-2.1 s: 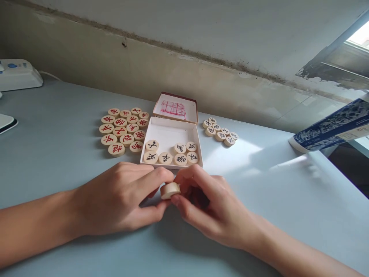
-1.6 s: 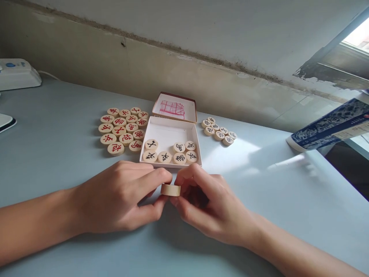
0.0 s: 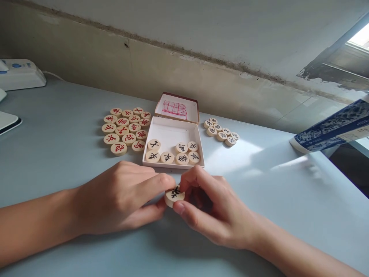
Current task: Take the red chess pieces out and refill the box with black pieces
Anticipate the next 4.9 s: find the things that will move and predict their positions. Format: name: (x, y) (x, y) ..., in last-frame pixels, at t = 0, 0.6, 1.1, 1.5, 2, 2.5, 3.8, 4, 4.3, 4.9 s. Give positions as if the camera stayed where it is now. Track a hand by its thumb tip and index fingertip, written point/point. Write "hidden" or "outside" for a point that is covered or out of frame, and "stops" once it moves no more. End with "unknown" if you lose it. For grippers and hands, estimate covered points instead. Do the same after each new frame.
round wooden chess piece with black 卒 character: (174, 196) (174, 195) (174, 195) (175, 193) (174, 190) (174, 189) (175, 192) (174, 187) (172, 186) (175, 187)
left hand: (167, 193)/(170, 195) (166, 191)/(172, 195) (164, 195)/(170, 195) (168, 196)/(174, 191) (168, 190)/(166, 196) (169, 189)/(168, 193) (164, 194)/(172, 194) (164, 188)/(172, 189) (165, 185)/(167, 191) (163, 192)/(177, 192)
right hand: (172, 206)/(188, 201) (172, 209)/(189, 202) (171, 211)/(186, 203) (177, 209)/(183, 200) (182, 202)/(177, 191) (182, 201)/(177, 193) (177, 203)/(183, 195) (181, 201)/(180, 189) (178, 197)/(175, 187) (173, 200)/(186, 195)

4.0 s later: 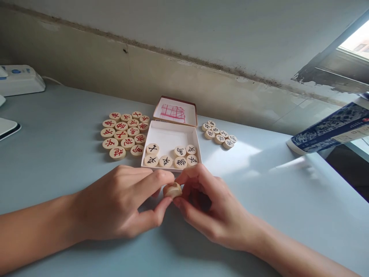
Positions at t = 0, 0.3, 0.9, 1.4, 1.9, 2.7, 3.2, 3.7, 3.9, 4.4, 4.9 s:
round wooden chess piece with black 卒 character: (172, 191) (171, 190) (174, 191) (171, 191) (173, 188) (177, 189) (174, 168) (168, 154) (169, 154) (168, 151) (166, 151)
left hand: (163, 192)/(170, 193) (164, 189)/(166, 195) (162, 196)/(175, 196) (163, 189)/(169, 188) (167, 190)/(164, 195) (171, 195)/(173, 191) (165, 168)/(176, 162) (160, 160)/(171, 159) (167, 172)/(171, 166) (170, 175)/(174, 161) (167, 174)/(173, 156)
right hand: (180, 205)/(178, 193) (177, 201)/(173, 191) (171, 204)/(184, 199) (177, 207)/(184, 201) (181, 201)/(178, 192) (186, 193)/(184, 196) (207, 270)/outside (174, 222)/(170, 228) (174, 220)/(171, 227) (174, 216)/(172, 227) (174, 215)/(173, 225)

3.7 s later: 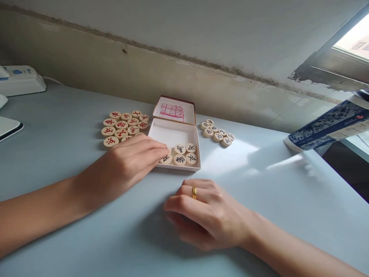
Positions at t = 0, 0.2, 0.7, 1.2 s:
left hand: (160, 157)/(170, 156) (167, 168)/(170, 163) stops

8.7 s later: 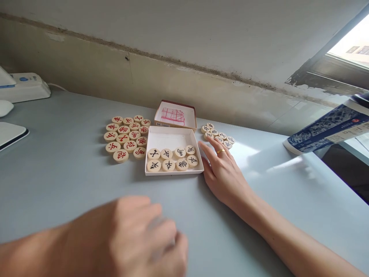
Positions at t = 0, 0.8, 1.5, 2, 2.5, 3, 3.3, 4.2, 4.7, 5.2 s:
round wooden chess piece with black 炮 character: (219, 140) (219, 142) (197, 170) (178, 196) (179, 199) (175, 200) (177, 206) (177, 202) (174, 195) (178, 199)
left hand: (163, 241)/(170, 241) (165, 209)/(166, 216) (171, 204)/(167, 216) (169, 197)/(165, 209) (178, 203)/(173, 205) (165, 203)/(172, 201) (164, 204)/(170, 208) (169, 202)/(172, 198) (165, 199)/(169, 201) (165, 202)/(174, 206)
right hand: (204, 156)/(197, 142) (214, 154)/(204, 141) (198, 177)/(197, 164) (180, 212)/(175, 193) (185, 204)/(180, 209) (182, 208)/(183, 203) (172, 227)/(184, 208) (177, 215)/(187, 208) (174, 211)/(188, 202) (174, 202)/(178, 206)

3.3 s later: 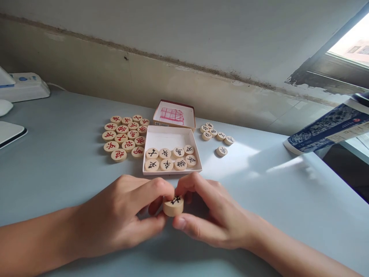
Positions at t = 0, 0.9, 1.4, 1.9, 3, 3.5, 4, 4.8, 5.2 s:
round wooden chess piece with black 炮 character: (174, 205) (174, 202) (171, 194) (175, 198) (172, 194) (171, 189) (174, 185) (179, 185) (183, 174)
left hand: (161, 203)/(167, 208) (166, 202)/(170, 198) (163, 199)/(166, 201) (163, 202)/(172, 206) (167, 197)/(171, 192) (166, 192)/(174, 186) (168, 187)/(171, 186) (171, 186)/(172, 189) (159, 182)/(167, 183)
right hand: (168, 227)/(181, 208) (174, 215)/(184, 208) (171, 211)/(186, 202) (171, 202)/(175, 206) (185, 208)/(182, 202) (178, 195)/(179, 189) (183, 192)/(181, 187) (187, 186)/(181, 195) (188, 178)/(187, 176)

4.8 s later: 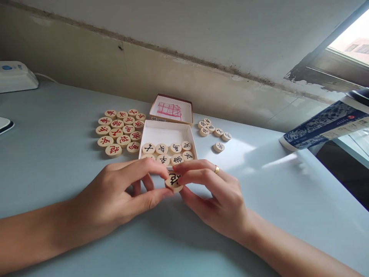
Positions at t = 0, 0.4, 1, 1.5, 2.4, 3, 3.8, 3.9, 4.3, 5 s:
round wooden chess piece with black 炮 character: (174, 181) (179, 169) (191, 145) (192, 143) (188, 148) (185, 145) stops
round wooden chess piece with black character: (219, 147) (219, 147) (219, 147) (219, 147) (219, 147) (203, 163) (175, 194) (170, 204) (171, 199) (168, 192)
white open cardboard box: (168, 145) (168, 145) (167, 147) (173, 152) (172, 152) (168, 149) stops
left hand: (166, 182)/(167, 185) (155, 178)/(162, 179) (149, 178)/(173, 179) (153, 181)/(169, 189) (154, 183)/(167, 190) (148, 177)/(166, 186) (164, 205)/(149, 220) (165, 205)/(149, 221) (162, 201)/(164, 210) (162, 192)/(165, 200)
right hand: (183, 182)/(176, 191) (184, 174)/(183, 172) (194, 150)/(196, 154) (194, 147)/(190, 148) (192, 149)/(186, 154) (209, 148)/(202, 137) (181, 209)/(160, 210) (177, 214)/(158, 215) (200, 237)/(187, 227) (189, 257)/(242, 264)

